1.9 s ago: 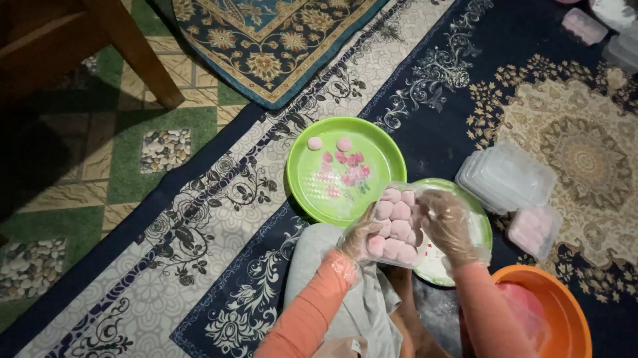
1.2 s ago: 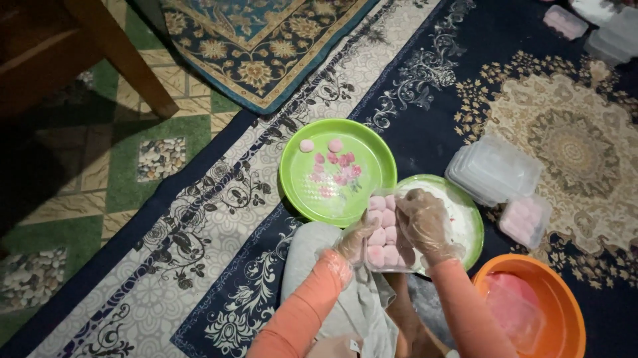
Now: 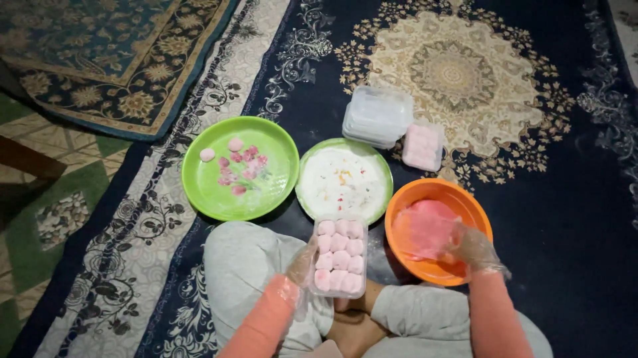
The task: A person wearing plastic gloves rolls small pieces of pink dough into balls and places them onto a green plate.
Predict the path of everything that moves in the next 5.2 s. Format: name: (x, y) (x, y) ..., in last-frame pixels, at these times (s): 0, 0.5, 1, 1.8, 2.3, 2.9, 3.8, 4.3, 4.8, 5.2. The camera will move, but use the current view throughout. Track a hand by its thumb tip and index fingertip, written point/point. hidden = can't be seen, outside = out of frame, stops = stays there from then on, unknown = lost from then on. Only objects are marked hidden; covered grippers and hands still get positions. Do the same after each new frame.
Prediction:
clear plastic container of pink dough balls: (339, 257) (354, 252) (382, 256) (380, 256) (382, 259) (369, 303) (348, 265) (377, 231) (436, 144) (430, 141)
clear plastic lid: (429, 231) (437, 227) (405, 236) (381, 253) (384, 256) (368, 300) (348, 262) (377, 229) (436, 142) (431, 139)
left hand: (335, 239)/(354, 232) (343, 233)/(355, 223) (361, 241)/(370, 226) (363, 263)/(364, 223) (364, 263)/(356, 243) (357, 288)/(357, 280) (321, 253)/(329, 247) (330, 230)/(341, 228) (301, 196)/(318, 199) (304, 196)/(318, 198)
right hand: (443, 241)/(455, 218) (459, 229)/(463, 230) (413, 271)/(416, 266) (416, 274)/(420, 258) (404, 271)/(394, 265) (389, 260)/(386, 267) (383, 277)/(379, 265) (374, 208)/(376, 224) (456, 150)/(447, 151) (450, 151)/(450, 162)

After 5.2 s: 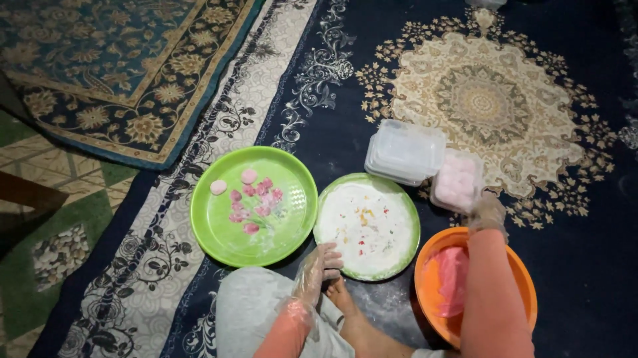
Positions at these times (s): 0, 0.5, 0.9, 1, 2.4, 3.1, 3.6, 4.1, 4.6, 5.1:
small piece of pink dough: hidden hidden hidden hidden hidden hidden hidden (460, 318) (486, 315) (473, 315)
left hand: (321, 248)/(336, 247) (325, 251)/(335, 248) (358, 269)/(363, 264) (374, 276)/(376, 270) (426, 315)/(421, 308) (431, 315)/(424, 308) (435, 321)/(429, 313) (433, 318)/(428, 319) (432, 308)/(430, 293) (458, 303)/(465, 302)
right hand: (479, 193)/(477, 203) (495, 243)/(500, 233) (467, 324)/(458, 301) (461, 326)/(450, 301) (451, 298)/(448, 292) (457, 310)/(456, 295) (453, 303)/(456, 295) (456, 315)/(453, 313) (497, 329)/(490, 301) (452, 320)/(464, 299)

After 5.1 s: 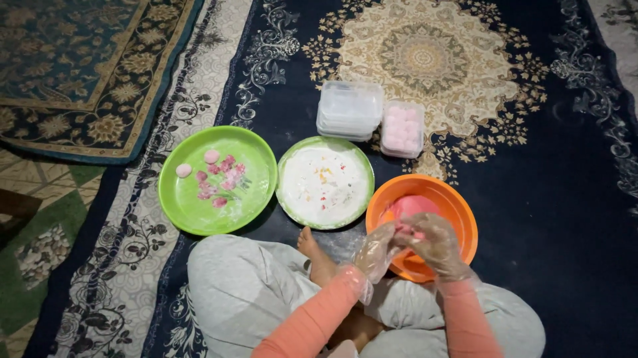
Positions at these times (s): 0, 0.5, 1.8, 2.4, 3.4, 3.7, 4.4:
small piece of pink dough: (409, 233) (397, 234) (400, 241) (389, 238) (344, 255) (341, 257) (359, 249)
left hand: (394, 225)/(402, 223) (394, 225)/(394, 226) (395, 224)/(410, 230) (391, 235)/(391, 233) (345, 263)/(339, 244) (344, 263)/(337, 244) (334, 257)/(342, 249)
right hand: (394, 241)/(400, 221) (392, 248)/(399, 209) (396, 246)/(392, 231) (390, 245)/(387, 230) (345, 264)/(346, 245) (343, 261)/(344, 244) (392, 243)/(386, 234)

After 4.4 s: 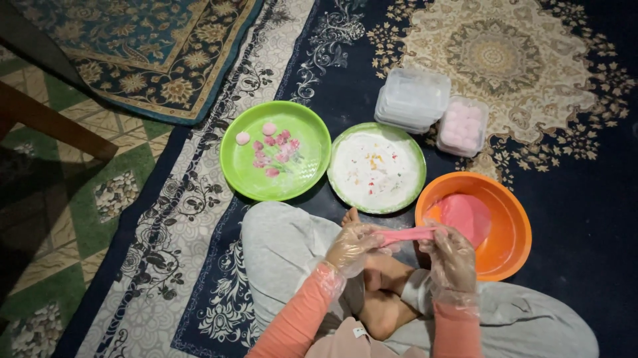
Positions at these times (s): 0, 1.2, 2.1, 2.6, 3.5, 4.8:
small piece of pink dough: (405, 235) (392, 233) (406, 232) (386, 219) (411, 240) (417, 241)
left hand: (379, 238)/(387, 232) (387, 245)/(396, 224) (391, 246)/(401, 233) (390, 231)/(395, 211) (409, 248)/(410, 245) (408, 252)/(417, 242)
right hand: (440, 234)/(435, 225) (395, 240)/(395, 221) (432, 231)/(433, 223) (405, 248)/(402, 219) (434, 227)/(431, 226) (420, 254)/(415, 241)

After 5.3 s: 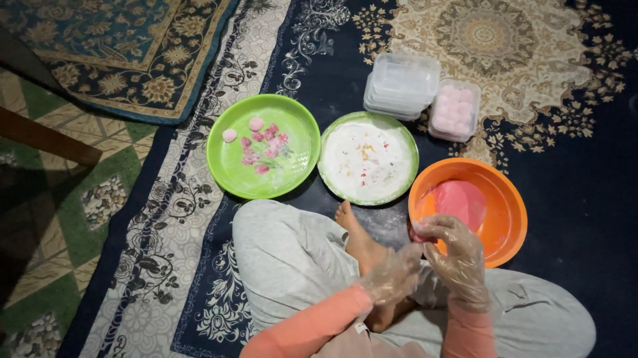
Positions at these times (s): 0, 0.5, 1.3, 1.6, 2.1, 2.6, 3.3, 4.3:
small piece of pink dough: (420, 234) (411, 233) (414, 240) (419, 241) (411, 224) (398, 229) (414, 244) (389, 217)
left hand: (406, 291)/(416, 268) (393, 236)/(362, 210) (408, 243)/(413, 231) (399, 247)/(412, 238) (393, 227)/(400, 219) (397, 233)/(401, 217) (394, 248)/(403, 240) (387, 235)/(389, 208)
right hand: (426, 250)/(420, 232) (408, 239)/(408, 223) (422, 237)/(423, 225) (444, 234)/(444, 223) (427, 224)/(432, 207) (394, 238)/(405, 213) (439, 247)/(443, 234) (398, 248)/(394, 223)

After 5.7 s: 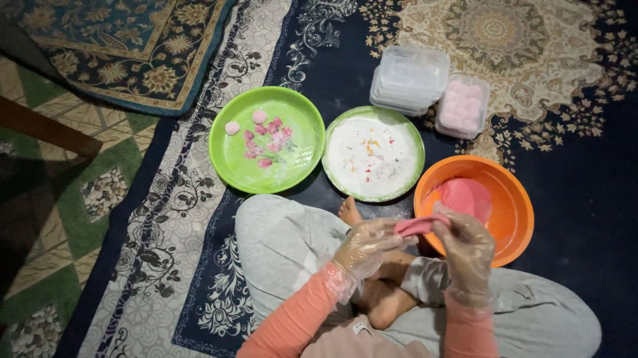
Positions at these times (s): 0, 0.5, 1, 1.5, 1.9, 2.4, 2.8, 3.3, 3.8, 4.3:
small piece of pink dough: (419, 226) (403, 222) (406, 235) (414, 237) (419, 236) (412, 225) (411, 232) (403, 239) (413, 237) (408, 217)
left hand: (407, 238)/(407, 224) (395, 236)/(403, 214) (402, 258)/(412, 244) (397, 242)/(402, 236) (392, 240)/(395, 236) (406, 226)/(410, 219) (412, 247)/(414, 227) (406, 241)/(409, 236) (399, 237)/(400, 240) (405, 221)/(413, 215)
right hand: (436, 225)/(447, 215) (403, 237)/(430, 203) (397, 246)/(406, 224) (428, 246)/(432, 233) (446, 242)/(447, 230) (419, 244)/(430, 221) (398, 250)/(413, 209) (395, 244)/(403, 235) (428, 232)/(435, 227) (411, 227)/(425, 213)

